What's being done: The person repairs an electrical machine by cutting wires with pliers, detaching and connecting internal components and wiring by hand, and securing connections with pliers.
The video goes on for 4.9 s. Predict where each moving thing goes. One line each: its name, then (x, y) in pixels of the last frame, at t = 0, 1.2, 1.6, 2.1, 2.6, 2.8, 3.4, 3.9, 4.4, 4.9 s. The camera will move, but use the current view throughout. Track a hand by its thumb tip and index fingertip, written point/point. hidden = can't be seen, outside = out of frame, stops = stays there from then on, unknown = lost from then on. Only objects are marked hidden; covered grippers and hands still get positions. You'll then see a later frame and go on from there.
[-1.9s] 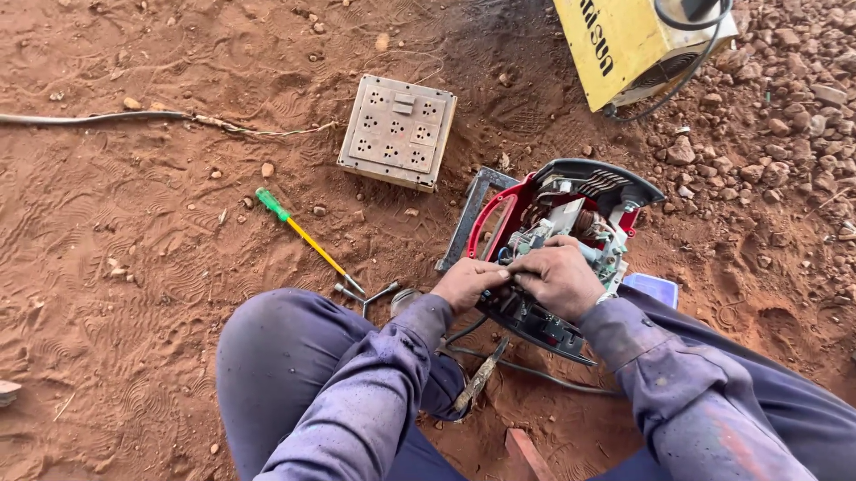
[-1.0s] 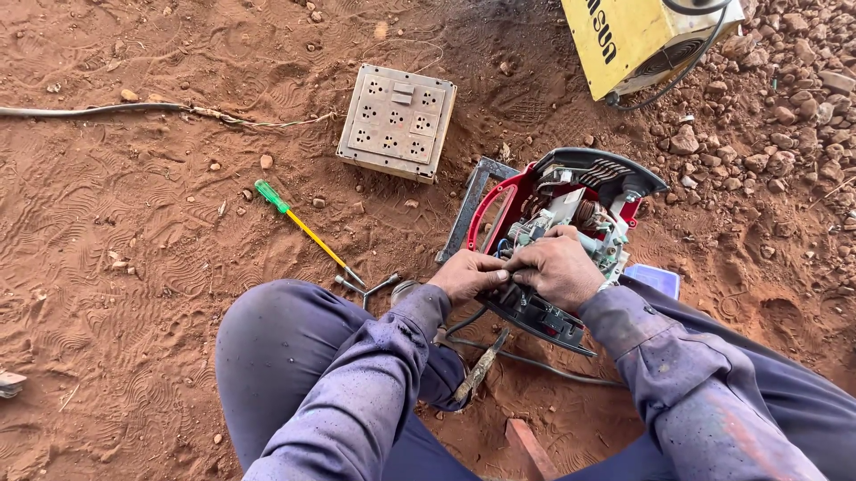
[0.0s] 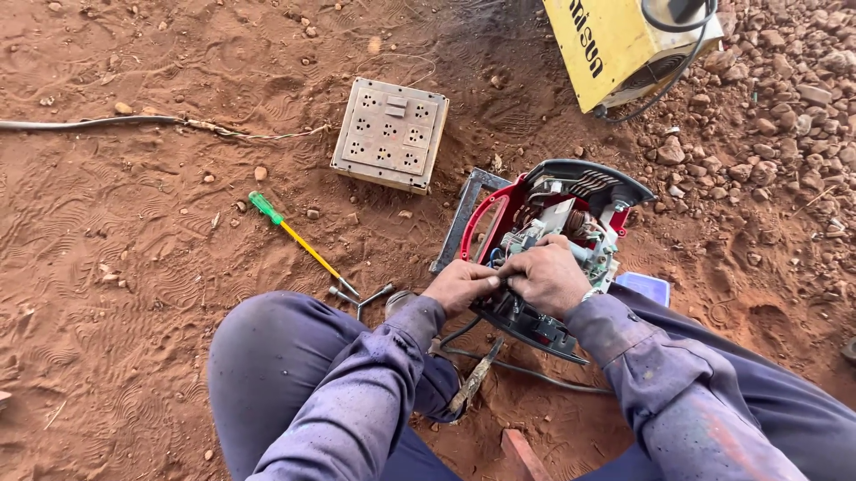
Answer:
pliers with tape-wrapped handles: (476, 374) (476, 374) (476, 374) (476, 374) (476, 374) (476, 374) (476, 374) (483, 363) (479, 418) (607, 390)
left hand: (497, 283)/(506, 282) (496, 286)/(507, 281) (497, 288)/(505, 281) (497, 288)/(505, 284) (495, 289)/(504, 284) (496, 280)/(506, 275) (500, 278)/(505, 274) (503, 281)/(511, 277) (502, 281)/(513, 278) (514, 286)/(526, 274)
right hand: (512, 280)/(504, 279) (509, 285)/(504, 283) (508, 286)/(504, 285) (504, 293)/(503, 286) (510, 285)/(507, 286) (508, 282)/(508, 279) (510, 301)/(503, 289) (449, 361)/(464, 372) (478, 400)/(495, 420) (625, 476)/(590, 411)

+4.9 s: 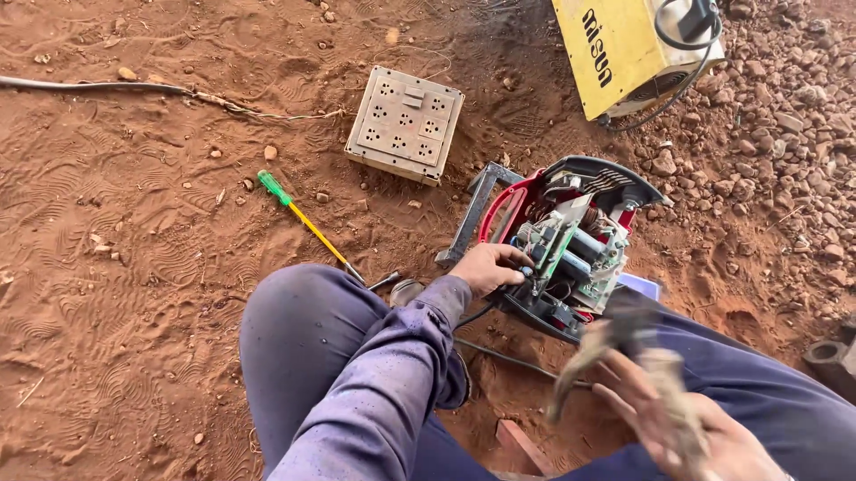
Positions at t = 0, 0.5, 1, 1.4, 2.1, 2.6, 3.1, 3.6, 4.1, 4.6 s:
pliers with tape-wrapped handles: (629, 367) (615, 287) (572, 271) (573, 270) (568, 286) (567, 288) stops
left hand: (520, 277)/(531, 267) (505, 261)/(511, 263) (507, 275)/(515, 267) (506, 275)/(506, 267) (503, 283)/(507, 276) stops
right hand: (652, 444)/(613, 387) (641, 342)/(634, 325) (616, 315)/(616, 294) (617, 318)/(614, 294) (622, 322)/(621, 302) (619, 328)/(615, 306) (611, 330)/(614, 308) (615, 323)/(612, 305) stops

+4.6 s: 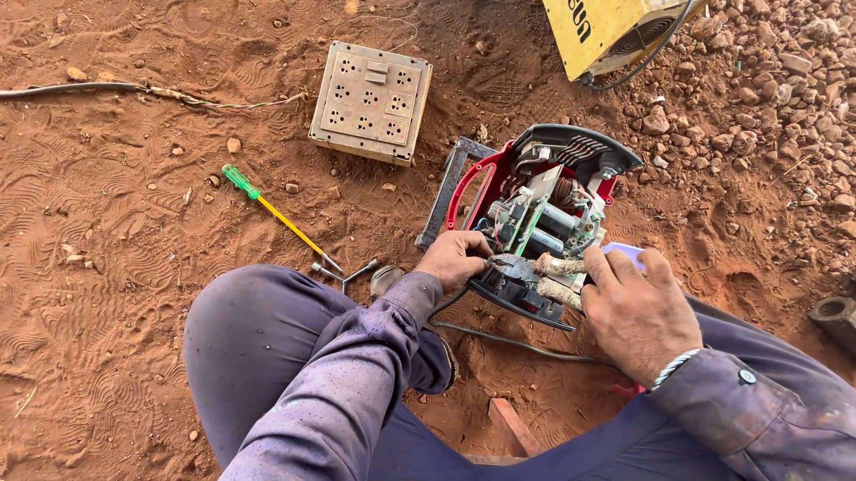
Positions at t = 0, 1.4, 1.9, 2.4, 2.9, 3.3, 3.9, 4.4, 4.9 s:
right hand: (601, 304)/(601, 292) (594, 313)/(598, 300) (593, 327)/(595, 296) (600, 327)/(598, 301) (595, 323)/(596, 299) (593, 324)/(596, 296) (591, 324)/(594, 298) (590, 326)/(594, 299) (597, 318)/(594, 296)

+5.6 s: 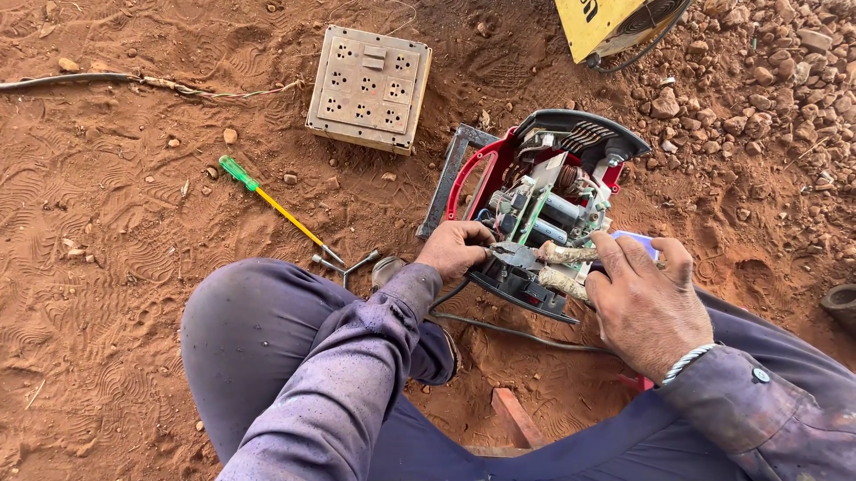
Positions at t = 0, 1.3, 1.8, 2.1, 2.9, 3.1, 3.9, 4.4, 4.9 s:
pliers with tape-wrapped handles: (551, 265) (550, 266) (551, 267) (550, 266) (618, 253) (712, 248) (525, 346) (516, 338) (516, 338)
left hand: (488, 256)/(494, 247) (486, 256)/(494, 249) (485, 255)/(493, 249) (485, 255)/(493, 250) (491, 250)/(495, 243) (490, 250)/(494, 243) (500, 229)/(499, 228) (496, 249)/(507, 245) (525, 264)/(503, 264)
right hand: (605, 300)/(600, 285) (604, 295)/(602, 281) (601, 295)/(603, 285) (600, 295)/(604, 284) (648, 319)/(664, 297) (708, 343)/(709, 319) (556, 395)/(557, 375) (735, 208)/(676, 210) (601, 192)/(590, 173)

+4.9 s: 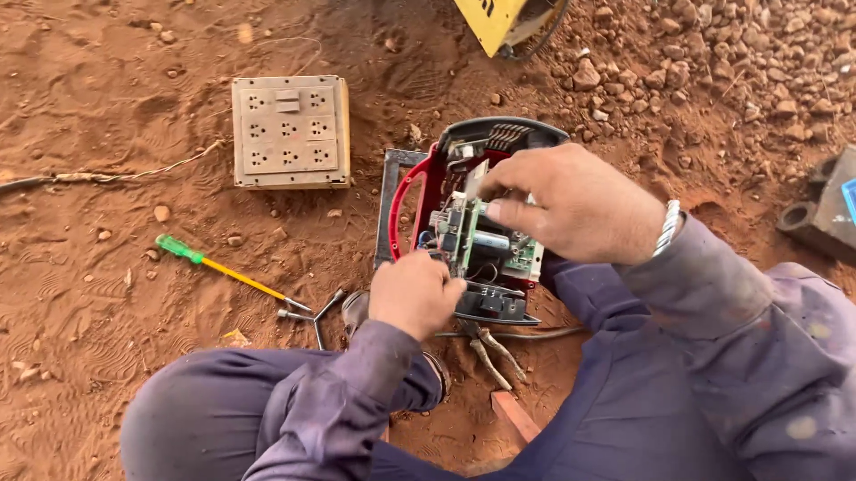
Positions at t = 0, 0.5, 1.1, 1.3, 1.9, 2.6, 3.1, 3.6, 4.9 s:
small black electrical component: hidden hidden hidden hidden hidden hidden hidden (418, 219) (445, 226)
left hand: (463, 284)/(443, 288) (436, 288)/(432, 284) (422, 277)/(425, 276) (423, 272)/(423, 278) (428, 268)/(424, 267) (434, 270)/(423, 269) (430, 260)/(424, 264) (413, 220)/(419, 205) (455, 246)/(451, 197)
right hand: (494, 215)/(481, 193) (499, 229)/(490, 205) (517, 201)/(527, 193) (505, 205)/(519, 190) (470, 263)/(476, 189) (507, 259)/(511, 231) (521, 409)/(501, 382) (485, 308)/(471, 275) (475, 241)/(459, 205)

